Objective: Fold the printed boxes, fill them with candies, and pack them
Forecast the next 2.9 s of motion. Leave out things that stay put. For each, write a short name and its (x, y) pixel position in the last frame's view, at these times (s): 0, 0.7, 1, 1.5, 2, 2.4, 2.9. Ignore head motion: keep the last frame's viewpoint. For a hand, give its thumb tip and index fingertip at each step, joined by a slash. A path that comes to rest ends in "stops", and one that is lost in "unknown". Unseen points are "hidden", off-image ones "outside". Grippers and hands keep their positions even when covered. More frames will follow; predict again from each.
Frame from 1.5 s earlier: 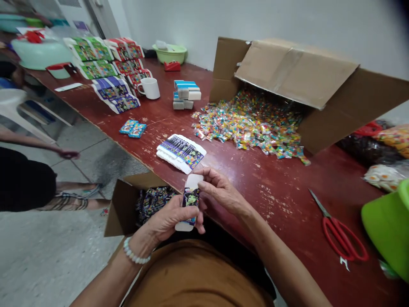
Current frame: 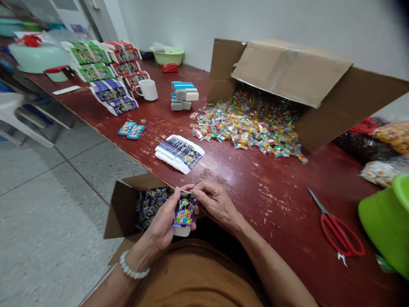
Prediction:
purple printed candy box: (184, 212) (187, 211) (188, 208) (190, 209) (167, 241) (184, 220) (180, 219)
colorful wrapped candy: hidden hidden hidden hidden (230, 157) (206, 179) hidden
left hand: (183, 186)/(195, 187) (184, 184)/(200, 187) (187, 184)/(202, 193) (193, 198)/(192, 190) (164, 249)/(170, 236) (193, 216)/(192, 206) (181, 194)/(189, 190)
right hand: (191, 193)/(192, 199) (193, 196)/(194, 202) (193, 192)/(192, 194) (216, 161)/(213, 152) (231, 157)/(229, 158) (210, 176)/(212, 169) (197, 199)/(187, 202)

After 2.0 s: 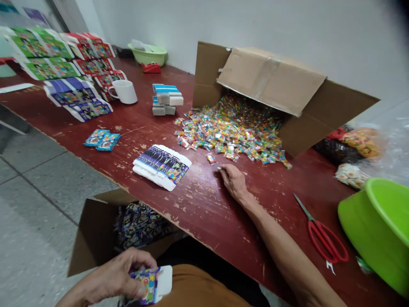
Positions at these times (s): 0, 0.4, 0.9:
purple printed candy box: (147, 285) (168, 258) (162, 260)
colorful wrapped candy: (219, 169) (193, 203) hidden
left hand: (143, 297)/(152, 274) (179, 251)/(178, 235) (162, 228)/(174, 215)
right hand: (220, 169)/(218, 169) (198, 199)/(200, 188) (183, 229)/(171, 235)

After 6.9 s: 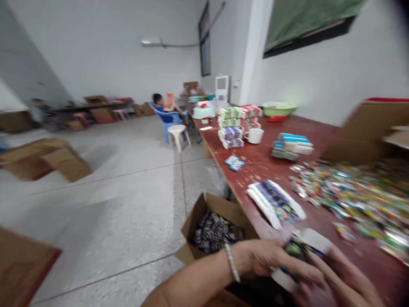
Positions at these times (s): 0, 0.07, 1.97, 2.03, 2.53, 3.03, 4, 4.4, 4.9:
purple printed candy box: (299, 254) (312, 265) (289, 278) (292, 278) (298, 276) (287, 274) (263, 297) (256, 273) (270, 273)
colorful wrapped candy: (344, 232) (344, 232) (344, 232) (344, 232) (344, 232) (344, 232) (308, 250) (292, 258) hidden
left hand: (353, 294)/(349, 304) outside (299, 252)/(289, 251) (301, 253)/(292, 254) (307, 259)/(295, 246) (288, 242)/(305, 263) (266, 299)/(262, 286) (264, 281)/(266, 269) (277, 245)/(288, 271)

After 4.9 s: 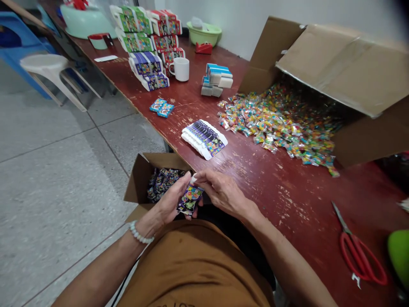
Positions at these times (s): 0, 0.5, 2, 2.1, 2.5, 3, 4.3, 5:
purple printed candy box: (190, 199) (192, 199) (178, 185) hidden hidden hidden hidden hidden
purple printed candy box: (215, 144) (215, 144) (215, 144) (215, 144) (217, 143) (219, 170) (221, 180) (217, 179)
left hand: (195, 175)/(204, 189) (195, 172)/(207, 187) (182, 171)/(187, 172) unknown
right hand: (201, 183)/(194, 180) (202, 184)/(198, 184) (205, 165)/(206, 160) (214, 149)/(220, 141) (221, 138)/(229, 138) (228, 153)/(225, 151) (221, 163)/(213, 152) (217, 170)/(221, 164)

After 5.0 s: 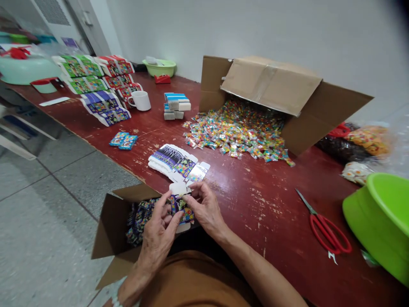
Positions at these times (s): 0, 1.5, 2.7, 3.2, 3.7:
purple printed candy box: (181, 207) (170, 241) (172, 246) (181, 223) (193, 220)
colorful wrapped candy: hidden hidden hidden (229, 170) (197, 203)
left hand: (185, 211)/(171, 192) (171, 201)/(181, 195) (170, 242)/(170, 228) (186, 220)/(187, 211) (202, 219)/(198, 203)
right hand: (184, 195)/(189, 187) (176, 209)/(177, 214) (226, 155)/(229, 146) (227, 167)/(231, 166) (193, 190)/(198, 191)

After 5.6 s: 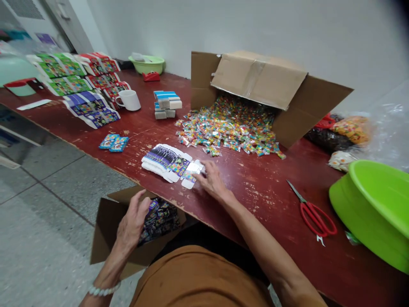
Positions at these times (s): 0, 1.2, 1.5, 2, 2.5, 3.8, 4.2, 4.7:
purple printed candy box: (192, 173) (195, 193) (191, 216) (183, 209) (186, 201) (179, 212) (179, 209) (176, 241)
right hand: (192, 177)/(194, 167) (200, 174)/(201, 173) (190, 187)/(192, 184) (187, 198)/(187, 189) (188, 188)/(192, 183) (185, 196)/(188, 201) (189, 184)/(188, 187) (214, 159)/(210, 155)

